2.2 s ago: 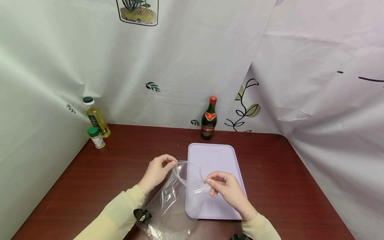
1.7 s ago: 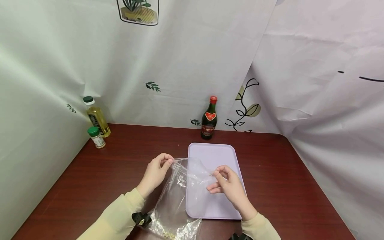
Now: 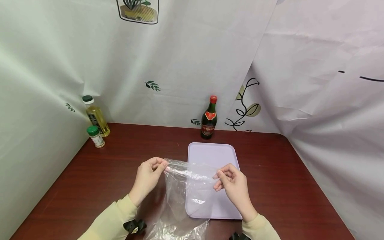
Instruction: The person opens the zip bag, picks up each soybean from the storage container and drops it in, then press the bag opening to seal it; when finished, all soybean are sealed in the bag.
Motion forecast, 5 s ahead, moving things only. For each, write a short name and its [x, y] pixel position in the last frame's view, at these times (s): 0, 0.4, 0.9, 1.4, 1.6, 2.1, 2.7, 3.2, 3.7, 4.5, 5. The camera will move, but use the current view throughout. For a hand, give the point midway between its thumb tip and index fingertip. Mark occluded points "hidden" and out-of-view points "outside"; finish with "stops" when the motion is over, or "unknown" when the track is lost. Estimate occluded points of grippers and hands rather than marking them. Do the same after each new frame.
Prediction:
clear zip bag with soybeans: [185, 204] [184, 206] [181, 210] [177, 213] [178, 213] [178, 214] [178, 215] [181, 215] [182, 216] [190, 215] [194, 212]
left hand: [163, 166] [163, 165] [183, 169] [194, 181] [195, 183] [194, 186] [195, 189] [197, 191] [193, 195] [187, 191] [181, 188]
right hand: [215, 175] [213, 176] [205, 178] [198, 183] [198, 184] [197, 186] [198, 193] [203, 195] [207, 199] [214, 195] [220, 191]

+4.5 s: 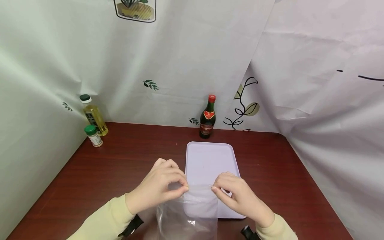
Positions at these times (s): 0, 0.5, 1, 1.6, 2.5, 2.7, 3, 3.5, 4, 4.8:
clear zip bag with soybeans: [187, 215] [192, 212] [195, 210] [198, 207] [199, 207] [200, 206] [200, 206] [204, 210] [207, 213] [208, 205]
left hand: [184, 191] [179, 188] [174, 184] [168, 181] [164, 178] [165, 177] [167, 180] [177, 186] [185, 190] [174, 224]
right hand: [212, 195] [218, 191] [221, 186] [225, 184] [228, 179] [228, 175] [223, 170] [205, 178] [188, 187] [209, 164]

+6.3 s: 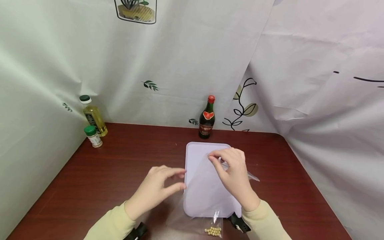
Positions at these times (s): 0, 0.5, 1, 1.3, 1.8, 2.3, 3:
clear zip bag with soybeans: [204, 199] [194, 202] [186, 200] [178, 194] [162, 187] [158, 178] hidden
left hand: [183, 183] [184, 175] [162, 167] [150, 161] [135, 152] [134, 146] unknown
right hand: [207, 159] [191, 165] [208, 168] [206, 165] [187, 156] [181, 150] unknown

